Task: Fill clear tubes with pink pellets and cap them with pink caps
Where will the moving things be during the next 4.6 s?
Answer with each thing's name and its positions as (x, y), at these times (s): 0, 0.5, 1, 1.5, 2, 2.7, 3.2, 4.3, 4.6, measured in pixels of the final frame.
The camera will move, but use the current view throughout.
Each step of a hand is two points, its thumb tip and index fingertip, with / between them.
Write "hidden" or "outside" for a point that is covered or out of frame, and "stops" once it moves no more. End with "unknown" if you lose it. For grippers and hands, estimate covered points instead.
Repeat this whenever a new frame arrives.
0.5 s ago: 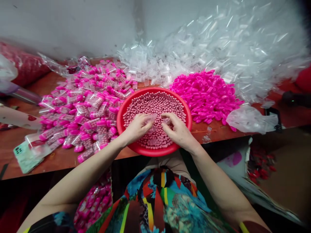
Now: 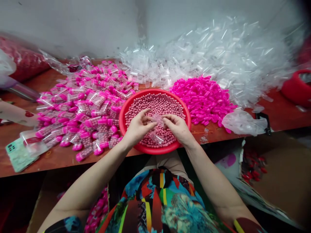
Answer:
clear plastic tube: (155, 120) (152, 109) (165, 110) (162, 117) (160, 126) (155, 124) stops
pink plastic cap: hidden hidden hidden hidden (196, 104) (162, 118) (161, 120) (159, 115) (159, 115)
left hand: (159, 124)/(154, 111) (158, 113)/(158, 108) (168, 115)/(168, 116) (163, 118)/(165, 114) (162, 121)/(164, 122) (160, 124)/(160, 121) (161, 124)/(161, 121) (153, 121)/(158, 115) (152, 121)/(157, 116)
right hand: (163, 119)/(161, 118) (183, 108)/(182, 107) (198, 121)/(196, 117) (194, 118)/(195, 113) (198, 105)/(194, 103) (164, 121)/(162, 116) (165, 119)/(160, 118) (163, 115)/(160, 112) (163, 116)/(160, 112)

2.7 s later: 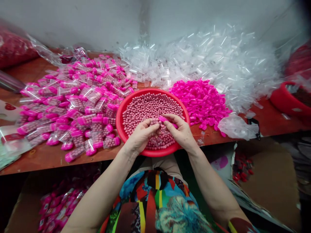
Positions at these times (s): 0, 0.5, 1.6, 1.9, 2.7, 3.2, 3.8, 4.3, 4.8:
clear plastic tube: (155, 125) (155, 125) (155, 125) (155, 125) (156, 127) (154, 126) (156, 130) (159, 135) hidden
pink plastic cap: (162, 119) (161, 122) (159, 116) (160, 117) (163, 115) (155, 119) (161, 127) (163, 133) hidden
left hand: (161, 125)/(160, 122) (161, 126)/(161, 123) (153, 123)/(158, 116) (152, 122)/(158, 117) (155, 124)/(159, 120) (159, 124)/(160, 121) (163, 127)/(164, 129) (169, 134)/(171, 139) (128, 102)/(126, 94)
right hand: (164, 122)/(162, 117) (165, 120)/(160, 119) (164, 117)/(161, 113) (164, 118)/(161, 113) (167, 117)/(163, 114) (160, 120)/(156, 120) (166, 112)/(157, 114) (159, 118)/(146, 110) (154, 118)/(154, 118)

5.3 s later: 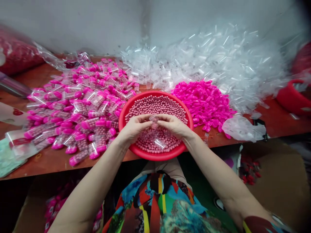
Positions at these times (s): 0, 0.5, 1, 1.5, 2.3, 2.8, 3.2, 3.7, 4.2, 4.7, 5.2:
clear plastic tube: (154, 121) (161, 118) (162, 119) (163, 120) (156, 129) (157, 130) (156, 129) (158, 130) (158, 131) (167, 140) (123, 102)
pink plastic cap: hidden hidden hidden hidden (163, 118) (164, 120) (157, 122) (160, 123) (159, 125) (173, 139) (130, 97)
left hand: (155, 123)/(156, 118) (155, 121)/(157, 122) (164, 124)/(165, 123) (164, 118)/(168, 119) (156, 126)/(159, 128) (156, 125)/(161, 127) (160, 127)/(163, 125) (161, 127)/(162, 128) (162, 128)/(163, 131) (175, 137)/(173, 141) (135, 102)/(135, 104)
right hand: (157, 122)/(152, 118) (164, 121)/(163, 112) (202, 116)/(198, 114) (195, 113)/(194, 112) (167, 122)/(162, 117) (168, 123)/(162, 119) (163, 124)/(158, 122) (165, 124)/(160, 122) (165, 128)/(159, 126) (173, 109)/(151, 110) (176, 107)/(172, 110)

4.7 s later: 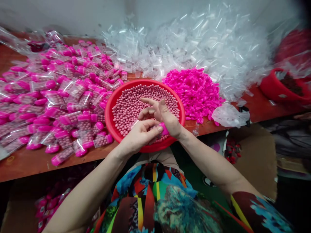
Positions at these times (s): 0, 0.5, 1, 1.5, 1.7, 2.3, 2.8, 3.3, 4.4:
clear plastic tube: (157, 131) (105, 90) (133, 112) hidden hidden hidden hidden hidden hidden
clear plastic tube: hidden (137, 126) (137, 126) (137, 126) (159, 120) (159, 106) (162, 108) (166, 111) (149, 124)
pink plastic cap: (164, 129) (113, 84) (138, 103) hidden hidden hidden hidden hidden hidden
left hand: (166, 127)/(164, 132) (120, 91)/(120, 94) (139, 109)/(141, 108) unknown
right hand: (163, 97)/(139, 100) (167, 96)/(163, 99) (153, 109)/(150, 112) (161, 127)/(157, 125) (163, 120)/(158, 114) (171, 105)/(171, 101) (195, 117)/(192, 116) (186, 102)/(191, 100) (160, 119)/(154, 117)

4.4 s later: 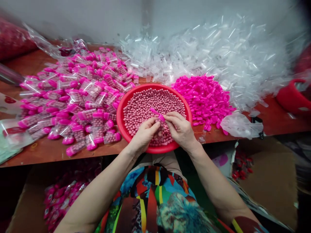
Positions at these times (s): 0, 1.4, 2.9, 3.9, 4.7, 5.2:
clear plastic tube: hidden hidden (161, 125) hidden (163, 123) (157, 131)
pink plastic cap: hidden hidden hidden (209, 126) (175, 110) (160, 119)
left hand: (164, 122)/(165, 123) (162, 120)/(162, 125) (160, 129)/(163, 127) (168, 119)/(170, 121) (163, 120)/(169, 118) (161, 124)/(163, 126)
right hand: (167, 122)/(162, 120) (158, 131)/(161, 112) (160, 130)/(159, 121) (214, 126)/(211, 124) (179, 115)/(176, 109) (163, 124)/(159, 123)

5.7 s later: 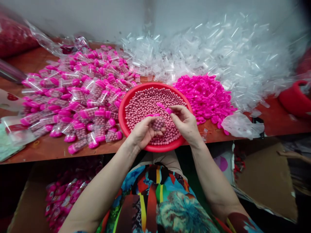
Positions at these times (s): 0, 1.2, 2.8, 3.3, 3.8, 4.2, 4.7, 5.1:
clear plastic tube: (158, 124) (158, 125) hidden (163, 124) (162, 128) (163, 131) (161, 129) (164, 132)
pink plastic cap: (168, 111) (170, 115) (162, 115) (163, 117) (161, 118) (166, 124) (162, 119) (166, 124)
right hand: (170, 115)/(168, 109) (168, 118)/(172, 114) (165, 119)/(160, 117) (168, 120)/(162, 116) (158, 132)/(161, 114) (166, 123)/(162, 111) (153, 140)/(162, 112) (158, 134)/(164, 119)

